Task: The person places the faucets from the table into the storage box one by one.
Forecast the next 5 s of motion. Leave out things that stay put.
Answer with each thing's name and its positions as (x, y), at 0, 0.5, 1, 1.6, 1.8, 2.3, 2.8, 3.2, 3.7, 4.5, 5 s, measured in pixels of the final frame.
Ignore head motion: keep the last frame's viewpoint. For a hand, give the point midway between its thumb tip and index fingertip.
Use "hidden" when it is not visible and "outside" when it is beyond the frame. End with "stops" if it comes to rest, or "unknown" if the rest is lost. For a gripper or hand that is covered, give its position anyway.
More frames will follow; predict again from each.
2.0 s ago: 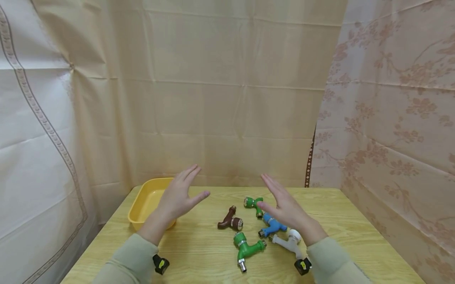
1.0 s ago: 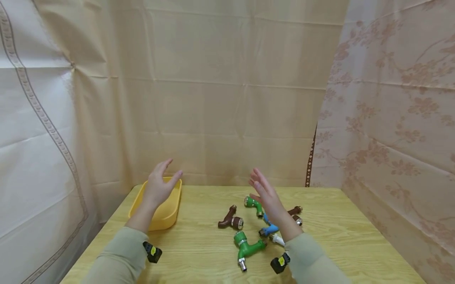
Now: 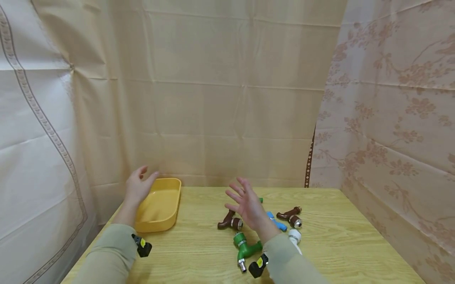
yellow plastic storage box: (156, 204) (156, 204) (156, 204) (156, 204) (156, 204) (156, 204) (158, 205) (164, 205) (170, 207) (181, 212) (187, 215)
left hand: (152, 169) (144, 175) (142, 181) (141, 190) (139, 194) (135, 198) (137, 199) (143, 199) (150, 201) (162, 206) (167, 209)
right hand: (242, 179) (236, 184) (230, 188) (218, 194) (215, 197) (212, 199) (213, 197) (214, 195) (220, 193) (227, 193) (233, 195)

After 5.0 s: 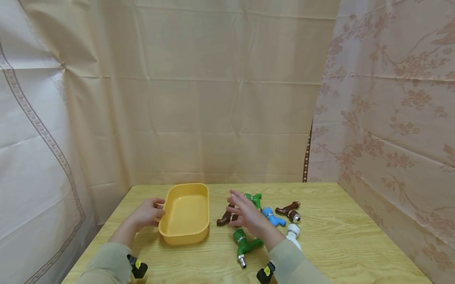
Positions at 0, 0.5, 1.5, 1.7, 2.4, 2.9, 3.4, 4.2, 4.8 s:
yellow plastic storage box: (186, 213) (190, 218) (194, 228) (196, 229) (200, 235) stops
left hand: (166, 208) (170, 212) (174, 218) (175, 220) (179, 224) stops
right hand: (231, 192) (236, 196) (242, 204) (244, 206) (250, 211) (256, 207) (255, 203) (250, 216) (245, 231)

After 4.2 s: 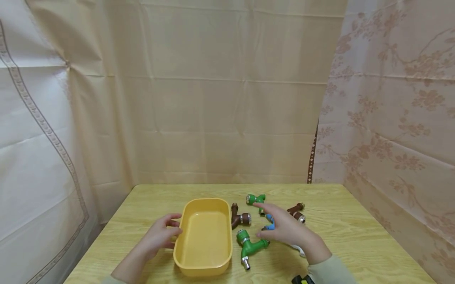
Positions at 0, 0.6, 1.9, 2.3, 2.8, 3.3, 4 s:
right hand: (254, 217) (249, 233) (244, 242) (245, 242) (246, 241) (248, 243) (248, 233)

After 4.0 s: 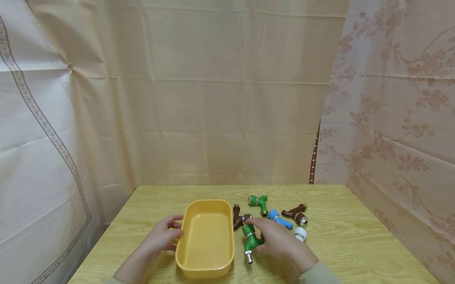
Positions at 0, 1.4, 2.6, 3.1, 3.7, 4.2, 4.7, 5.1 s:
green faucet with chrome nozzle: (252, 241) (256, 228) (233, 210) (226, 211) (217, 215) (210, 224) (208, 235) (207, 238)
right hand: (250, 235) (254, 223) (231, 206) (224, 206) (214, 211) (208, 220) (205, 231) (204, 236)

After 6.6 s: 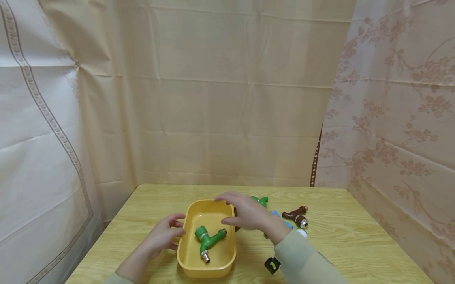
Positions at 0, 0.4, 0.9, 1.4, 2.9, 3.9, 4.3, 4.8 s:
right hand: (219, 211) (229, 204) (237, 196) (243, 190) (248, 192) (245, 206) (242, 212) (241, 215)

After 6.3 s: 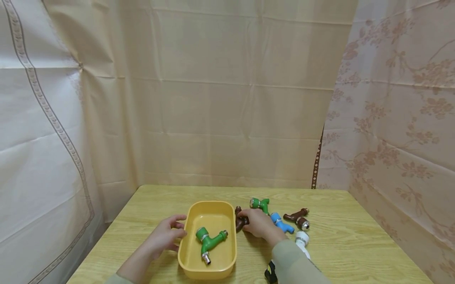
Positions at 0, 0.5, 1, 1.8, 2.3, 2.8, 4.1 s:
brown faucet: (242, 220) (242, 220) (243, 220) (245, 217) (246, 212) (247, 206) (244, 200)
right hand: (241, 222) (241, 222) (242, 221) (245, 219) (245, 214) (247, 207) (244, 202)

